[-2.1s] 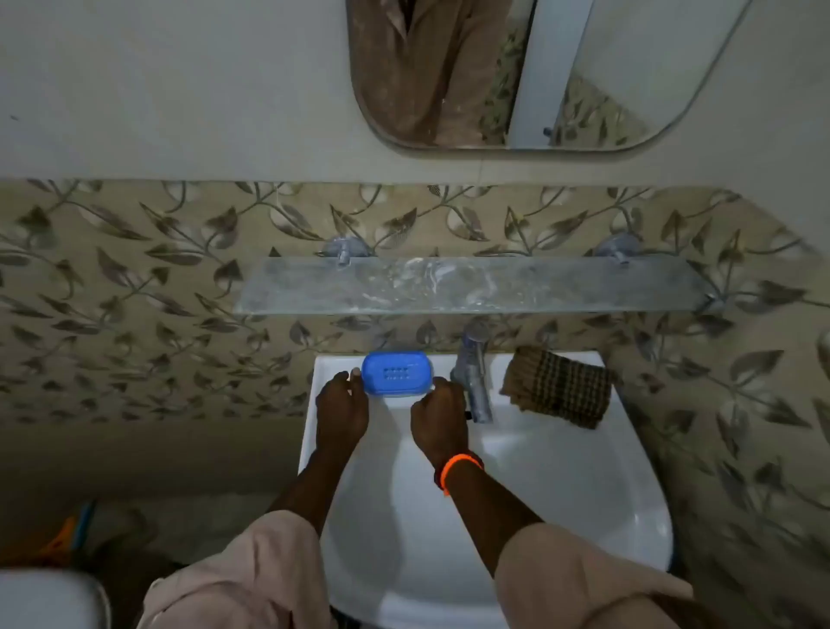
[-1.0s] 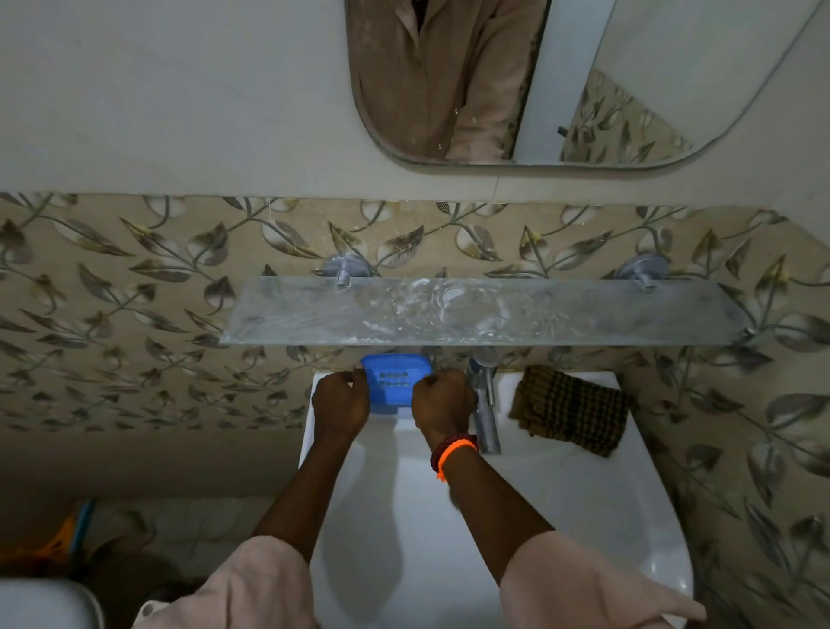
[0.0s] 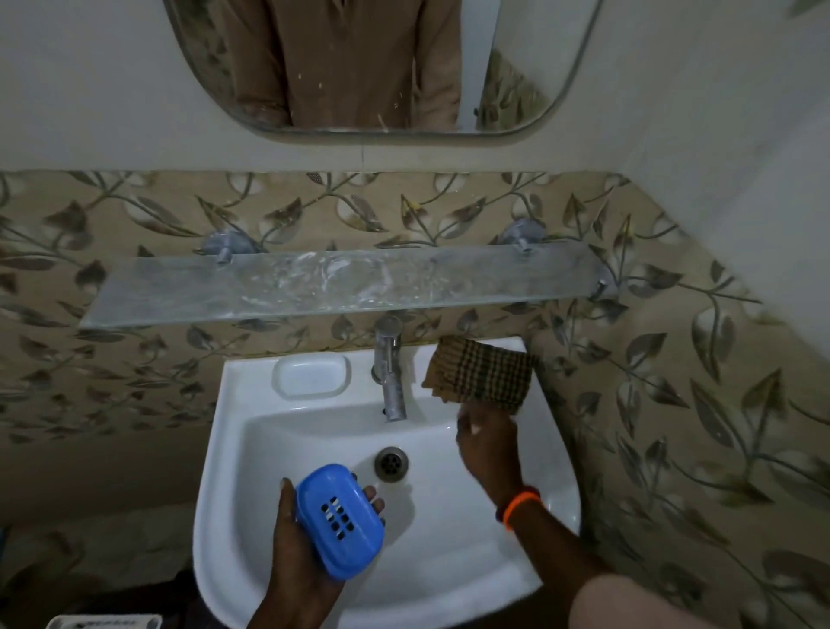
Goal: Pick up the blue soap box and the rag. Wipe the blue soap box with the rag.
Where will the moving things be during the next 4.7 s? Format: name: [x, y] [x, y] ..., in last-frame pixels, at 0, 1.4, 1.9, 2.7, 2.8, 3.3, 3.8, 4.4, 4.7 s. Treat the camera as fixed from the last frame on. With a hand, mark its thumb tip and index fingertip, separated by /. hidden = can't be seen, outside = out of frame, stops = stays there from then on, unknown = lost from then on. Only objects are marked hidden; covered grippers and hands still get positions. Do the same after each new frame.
blue soap box: [338, 520] [379, 496] [392, 503] [387, 527] [385, 524] [407, 531] [403, 535] [401, 520] [402, 514]
brown checked rag: [479, 374] [448, 497] [389, 525] [396, 485] [387, 519] outside outside [425, 580] outside
left hand: [288, 474]/[352, 479] [335, 428]/[395, 434] [355, 439]/[413, 441] [351, 447]/[418, 460] [344, 444]/[410, 448] [365, 449]/[431, 460] [363, 449]/[430, 456] [351, 439]/[418, 442] [346, 436]/[420, 436]
right hand: [465, 425]/[459, 423] [426, 481]/[425, 463] [394, 540]/[361, 520] [389, 506]/[373, 476] [379, 537]/[359, 505] [414, 493]/[397, 467] [418, 489]/[403, 491] [426, 581]/[398, 571] [401, 595]/[381, 598]

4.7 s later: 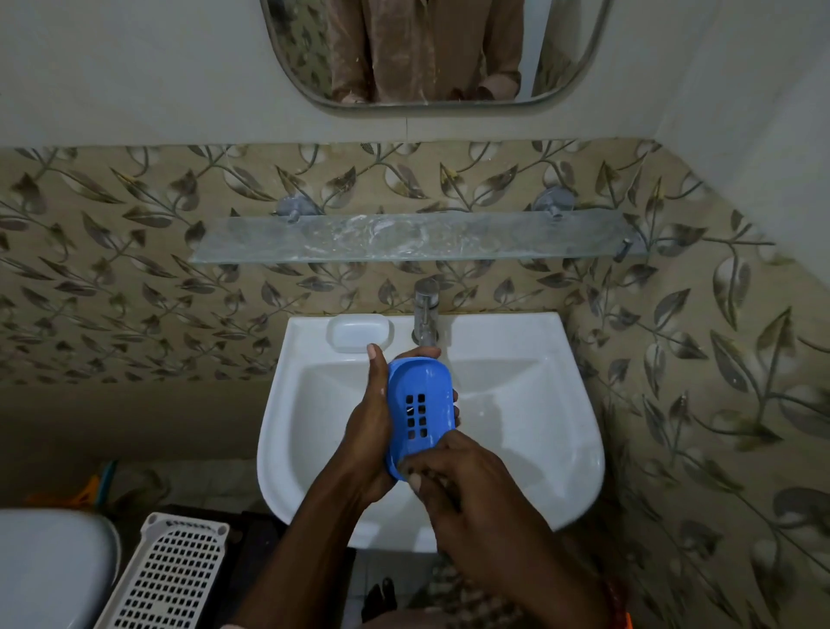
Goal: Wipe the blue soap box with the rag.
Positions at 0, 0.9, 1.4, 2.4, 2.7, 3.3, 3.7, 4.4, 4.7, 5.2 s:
blue soap box: [420, 416] [421, 438] [397, 433] [364, 432] [366, 426] [371, 432] [367, 416] [357, 397] [359, 408] [352, 410]
brown checked rag: [464, 590] [448, 446] [419, 470] [395, 405] [386, 389] [378, 403] [359, 445] [392, 552] [350, 450] [378, 421]
left hand: [378, 349]/[442, 361] [390, 360]/[443, 379] [374, 346]/[424, 373] [333, 348]/[390, 375] [337, 345]/[396, 373] [338, 355]/[399, 384] [329, 341]/[394, 373] [316, 324]/[384, 343] [318, 333]/[384, 352] [314, 334]/[378, 356]
right hand: [414, 473]/[398, 475] [455, 470]/[435, 442] [429, 487]/[404, 470] [386, 423]/[380, 405] [372, 409]/[370, 391] [374, 410]/[366, 397] [366, 452]/[339, 437] [355, 448]/[333, 431] [353, 464]/[329, 449] [377, 440]/[361, 419]

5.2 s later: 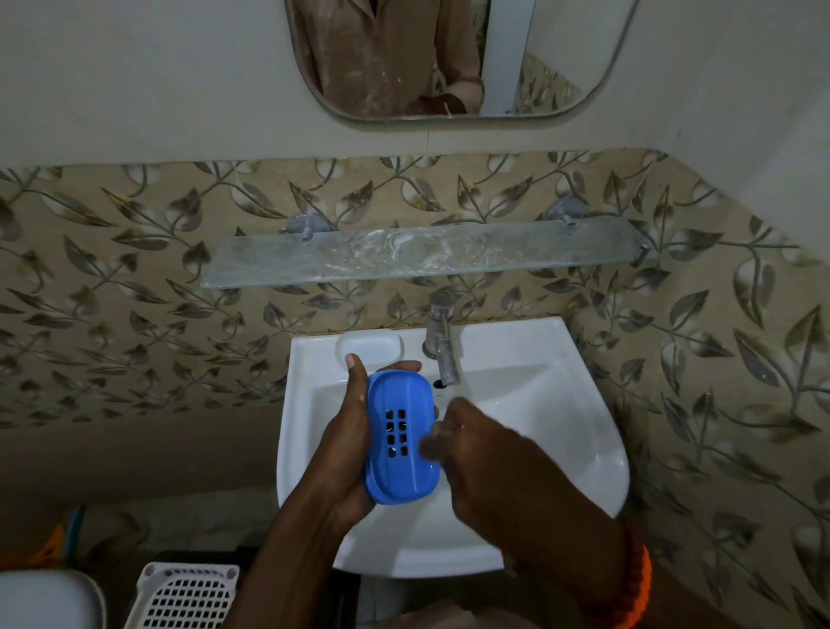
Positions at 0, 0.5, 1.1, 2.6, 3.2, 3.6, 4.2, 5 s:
blue soap box: [401, 436] [399, 422] [410, 429] [420, 444] [423, 427] [421, 420] [456, 382] [422, 448]
brown checked rag: [432, 445] [425, 458] [467, 433] [459, 520] [478, 382] [476, 507] [460, 408] [449, 417]
left hand: [356, 359]/[419, 376] [351, 350]/[419, 360] [363, 354]/[425, 364] [366, 364]/[447, 389] [448, 409]/[457, 395] [468, 426]/[462, 394] [459, 447]/[466, 404] [465, 459]/[466, 416]
right hand: [434, 465]/[414, 445] [418, 474]/[395, 453] [456, 418]/[462, 379] [432, 391]/[433, 384] [513, 386]/[494, 363] [500, 423]/[475, 396] [445, 442]/[401, 424] [462, 435]/[436, 415]

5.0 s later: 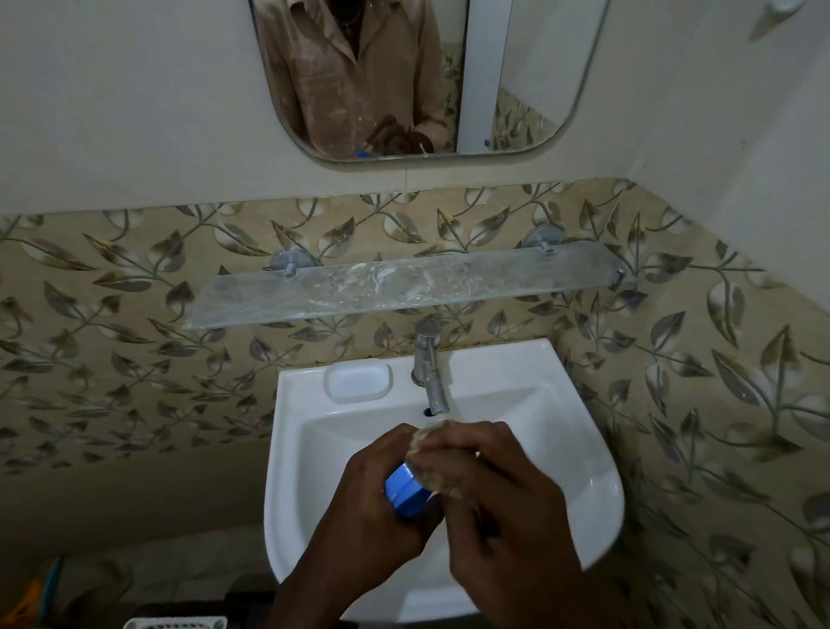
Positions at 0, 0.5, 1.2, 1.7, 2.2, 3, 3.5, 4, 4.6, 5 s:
blue soap box: [407, 489] [389, 484] [411, 463] [432, 466] [410, 473] [406, 483] [428, 468] [409, 470] [407, 475] [406, 480]
brown checked rag: [432, 457] [434, 443] [459, 527] [480, 525] [446, 527] [443, 541] [464, 516] [478, 515] [460, 513] [455, 523]
left hand: [451, 497]/[450, 454] [427, 495]/[424, 469] [452, 473]/[444, 441] [464, 485]/[438, 409] [426, 477]/[448, 439] [422, 485]/[449, 447] [442, 481]/[429, 450] [425, 492]/[426, 472] [416, 505]/[428, 460] [417, 508]/[435, 449]
right hand: [446, 474]/[418, 456] [431, 485]/[401, 457] [468, 453]/[450, 420] [466, 450]/[465, 420] [459, 464]/[449, 430] [450, 482]/[429, 436] [469, 446]/[478, 416] [498, 447]/[492, 424] [479, 452]/[469, 432] [478, 449]/[467, 429]

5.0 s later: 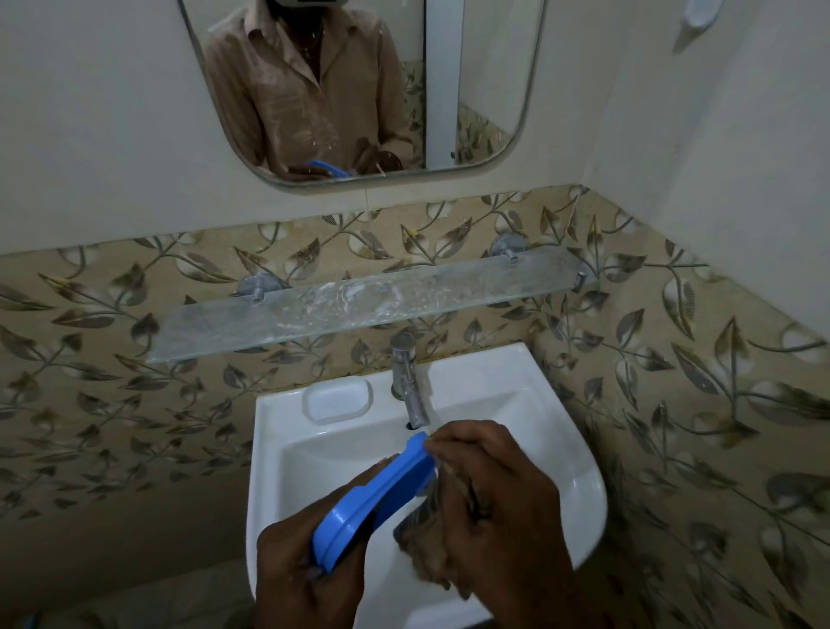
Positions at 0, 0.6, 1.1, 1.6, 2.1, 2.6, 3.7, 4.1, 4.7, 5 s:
blue soap box: [376, 501] [390, 515] [378, 508] [380, 505] [405, 500] [420, 482] [406, 461] [399, 470] [415, 465] [405, 480]
brown checked rag: [429, 539] [438, 499] [431, 516] [428, 546] [454, 521] [452, 526] [421, 451] [436, 525] [461, 481] [447, 490]
left hand: [392, 527]/[401, 467] [446, 531]/[432, 442] [408, 531]/[428, 480] [403, 513]/[418, 483] [428, 514]/[439, 473] [430, 486]/[453, 450] [402, 493]/[426, 429] [395, 503]/[425, 430] [412, 496]/[408, 429] [409, 492]/[421, 436]
right hand: [449, 462]/[437, 443] [426, 479]/[416, 448] [434, 488]/[423, 449] [445, 482]/[434, 443] [443, 476]/[440, 445] [453, 476]/[438, 451] [439, 480]/[415, 458] [435, 471]/[411, 453] [468, 423]/[464, 399] [451, 452]/[432, 433]

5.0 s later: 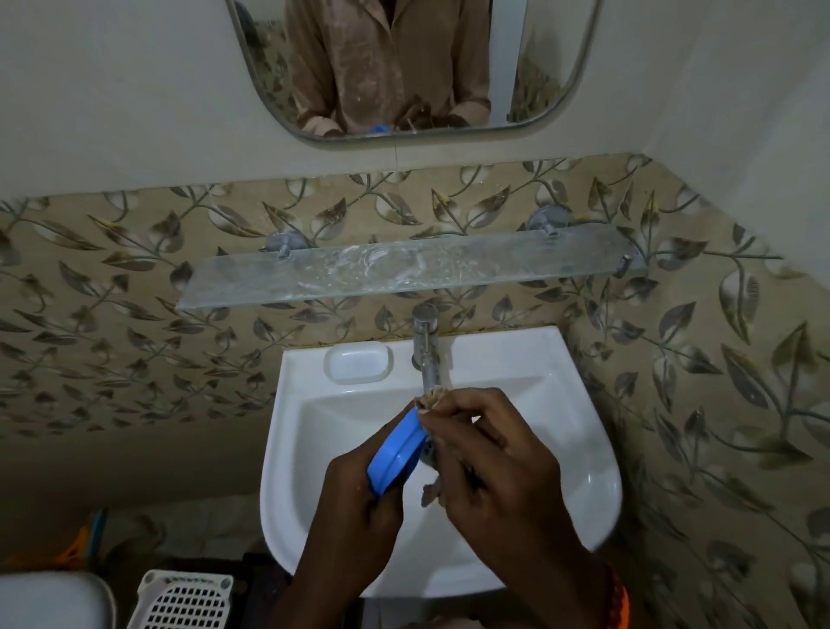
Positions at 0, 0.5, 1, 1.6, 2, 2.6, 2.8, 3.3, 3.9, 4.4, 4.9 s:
blue soap box: [398, 450] [414, 448] [430, 467] [423, 498] [428, 478] [397, 453] [416, 471] [409, 467] [400, 446] [383, 429] [389, 420]
brown checked rag: [434, 467] [452, 485] [454, 502] [478, 507] [500, 445] [437, 412] [467, 521] [475, 544] [444, 581] [431, 537] [403, 566]
left hand: [401, 462]/[420, 409] [386, 477]/[416, 402] [454, 490]/[430, 408] [405, 431]/[448, 463] [385, 411]/[449, 429] [373, 394]/[418, 381] [393, 407]/[440, 407] [387, 396]/[429, 393] [360, 389]/[404, 382] [343, 373]/[386, 364] [344, 367]/[384, 354]
right hand: [444, 430]/[428, 409] [459, 426]/[436, 394] [460, 445]/[445, 414] [466, 444]/[462, 410] [489, 408]/[491, 391] [405, 495]/[375, 474] [433, 434]/[408, 415] [420, 417]/[400, 403] [411, 519]/[390, 507] [413, 467]/[403, 458] [372, 488]/[357, 485]

